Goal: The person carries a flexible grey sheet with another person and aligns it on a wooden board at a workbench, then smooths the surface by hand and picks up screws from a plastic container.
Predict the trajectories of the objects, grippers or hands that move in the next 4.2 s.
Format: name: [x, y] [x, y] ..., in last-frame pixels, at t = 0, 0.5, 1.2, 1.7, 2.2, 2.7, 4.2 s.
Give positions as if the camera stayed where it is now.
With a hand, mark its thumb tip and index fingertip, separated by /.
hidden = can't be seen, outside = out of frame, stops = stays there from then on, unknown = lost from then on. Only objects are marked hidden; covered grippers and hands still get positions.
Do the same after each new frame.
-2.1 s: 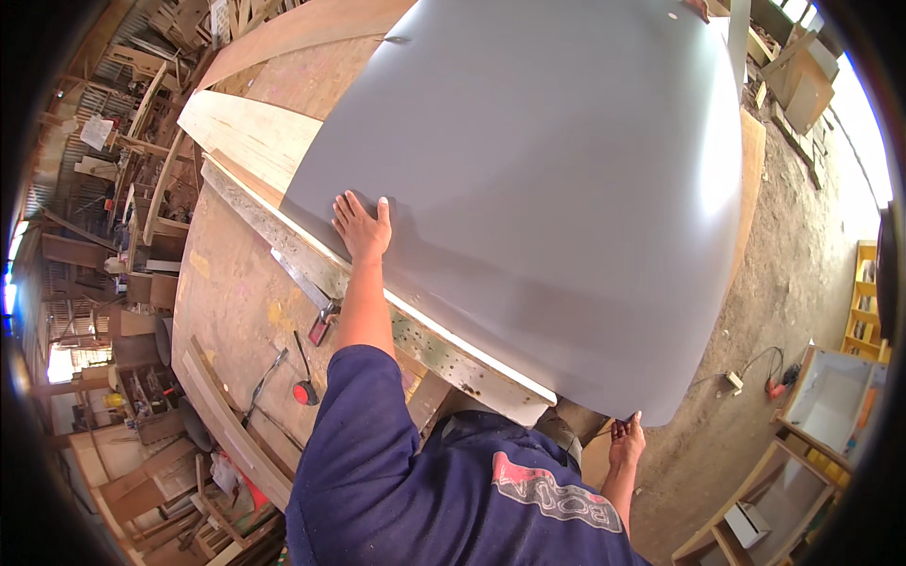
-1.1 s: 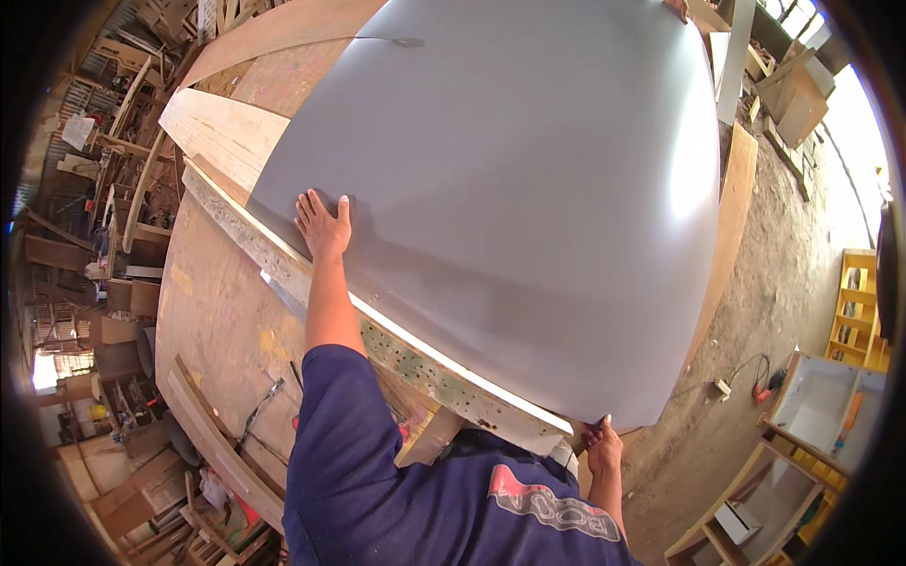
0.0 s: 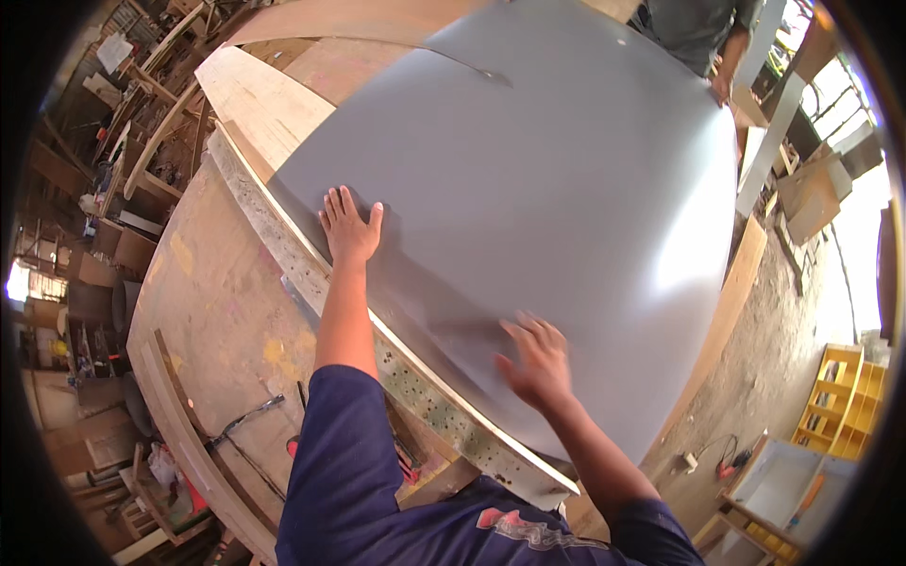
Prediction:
flexible grey laminate sheet: [524, 212] [495, 176] [507, 174] [502, 176] [485, 162] [485, 172] [453, 162]
left hand: [377, 206]/[339, 188] [368, 127]/[352, 121] [353, 80]/[338, 89] [364, 80]/[340, 86] [364, 81]/[349, 87] [353, 68]/[341, 76] [309, 114]/[301, 135]
right hand: [499, 358]/[509, 322] [422, 333]/[430, 282] unknown

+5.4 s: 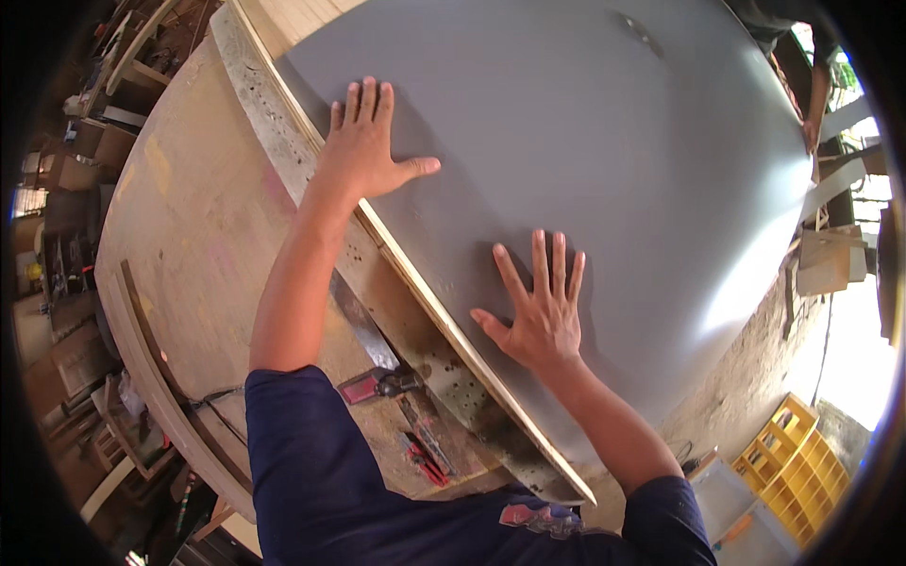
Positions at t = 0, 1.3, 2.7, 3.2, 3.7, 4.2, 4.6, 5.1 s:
flexible grey laminate sheet: [566, 156] [610, 234] [608, 185] [601, 171] [593, 170] [612, 174] [606, 169] [616, 174]
left hand: [435, 168]/[382, 83] [423, 161]/[374, 66] [495, 257]/[423, 148] [454, 203]/[388, 102] [413, 148]/[362, 63] [496, 219]/[411, 138] [496, 224]/[411, 139] [489, 227]/[405, 147]
right hand: [479, 313]/[503, 247] [528, 350]/[551, 301] [497, 311]/[518, 259] [460, 255]/[481, 201] [438, 233]/[457, 179] [520, 370]/[535, 321] [510, 362]/[525, 311] [497, 363]/[511, 310]

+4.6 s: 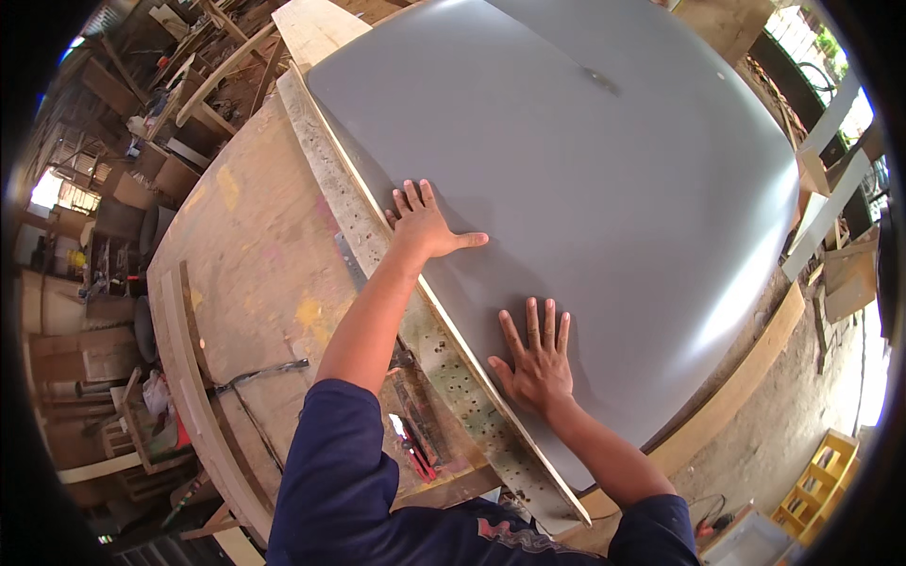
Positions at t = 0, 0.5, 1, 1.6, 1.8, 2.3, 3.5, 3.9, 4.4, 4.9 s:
flexible grey laminate sheet: [566, 191] [577, 195] [612, 224] [602, 211] [611, 224] [617, 224] [590, 195] [590, 196] [585, 191] [594, 203]
left hand: [484, 244]/[421, 183] [479, 247]/[417, 188] [526, 265]/[463, 224] [529, 263]/[473, 240] [543, 277]/[489, 263] [521, 268]/[470, 252] [504, 293]/[465, 283] [593, 336]/[530, 315] [563, 292]/[499, 270] [553, 282]/[491, 263]
right hand: [495, 359]/[507, 313] [481, 356]/[494, 310] [511, 380]/[528, 331] [567, 366]/[585, 315] [565, 362]/[582, 310] [555, 352]/[569, 301] [517, 299]/[509, 254] [488, 258]/[483, 216] [467, 215]/[462, 180] [575, 390]/[580, 340]

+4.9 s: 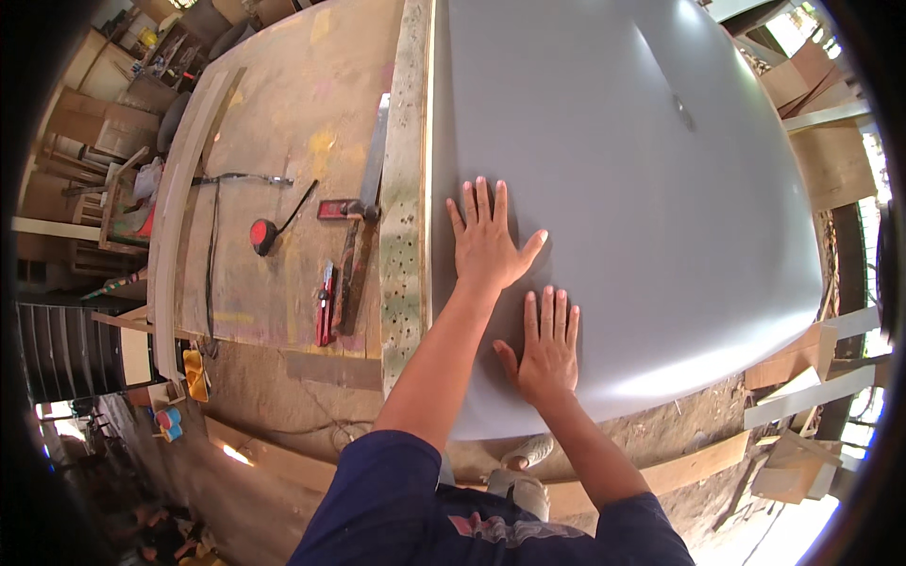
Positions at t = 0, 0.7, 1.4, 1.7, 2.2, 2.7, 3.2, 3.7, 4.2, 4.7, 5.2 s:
flexible grey laminate sheet: [616, 184] [612, 166] hidden hidden hidden [617, 157] [617, 155] [617, 154] [610, 152] [603, 153] [620, 154]
right hand: [503, 344]/[535, 300] [499, 259]/[529, 217] unknown

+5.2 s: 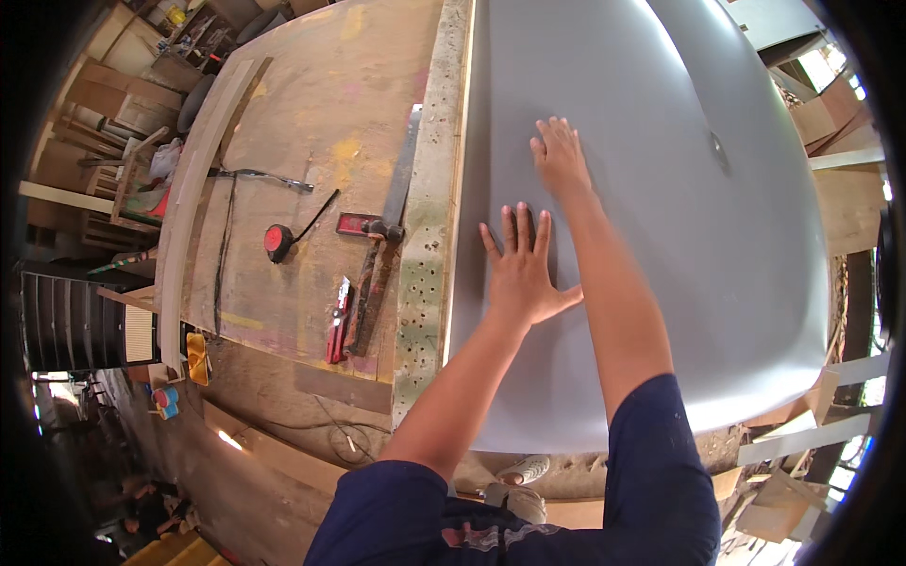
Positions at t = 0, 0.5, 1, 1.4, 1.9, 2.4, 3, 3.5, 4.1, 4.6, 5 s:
flexible grey laminate sheet: [640, 191] [633, 199] [626, 191] [627, 178] [611, 152] [611, 134] [613, 109] [592, 80] [568, 47] [563, 31] [564, 37]
left hand: [582, 291]/[541, 212] [567, 237]/[520, 168] [563, 173]/[518, 115] [513, 214]/[499, 178] [559, 267]/[515, 202] [553, 207]/[511, 148] [549, 153]/[508, 101] [526, 147]/[498, 117] [546, 181]/[516, 143] stops
right hand: [535, 138]/[543, 120] [511, 378]/[574, 321] unknown

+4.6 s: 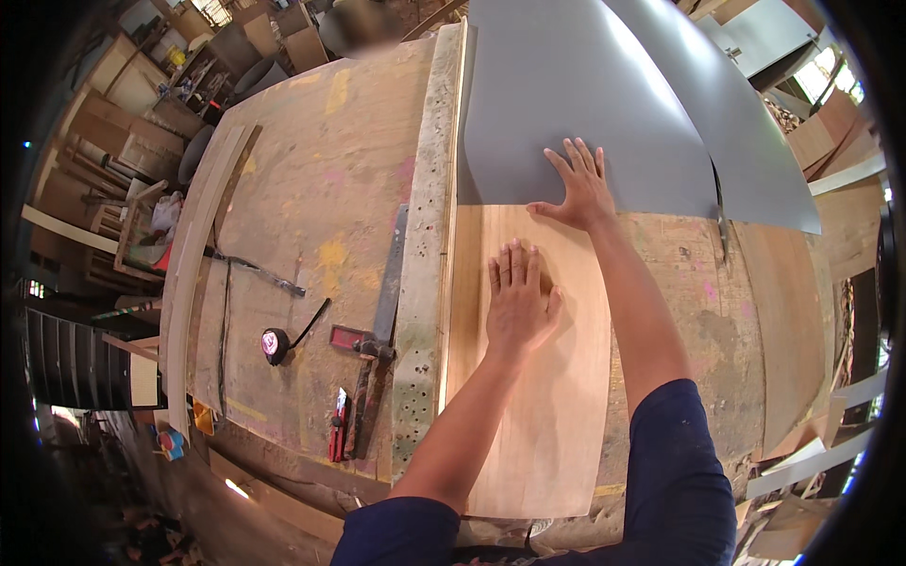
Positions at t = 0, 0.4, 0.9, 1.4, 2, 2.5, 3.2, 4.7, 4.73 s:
flexible grey laminate sheet: [580, 106] [581, 110] [587, 106] [589, 98] [580, 102] [583, 83] outside [238, 317] [234, 324]
left hand: [556, 288]/[530, 246] [554, 289]/[532, 247] [550, 289]/[528, 247] [551, 289]/[531, 249] [549, 288]/[525, 249] [553, 287]/[529, 246] [550, 286]/[529, 244] [178, 365]/[189, 351] [175, 366]/[186, 352]
right hand: [533, 206]/[553, 149] [580, 171]/[610, 158] [593, 184]/[639, 192] [620, 178]/[623, 193] [619, 169]/[613, 183] [612, 142]/[607, 148] [489, 25]/[495, 26] [428, 498]/[436, 478] [410, 498]/[420, 476]

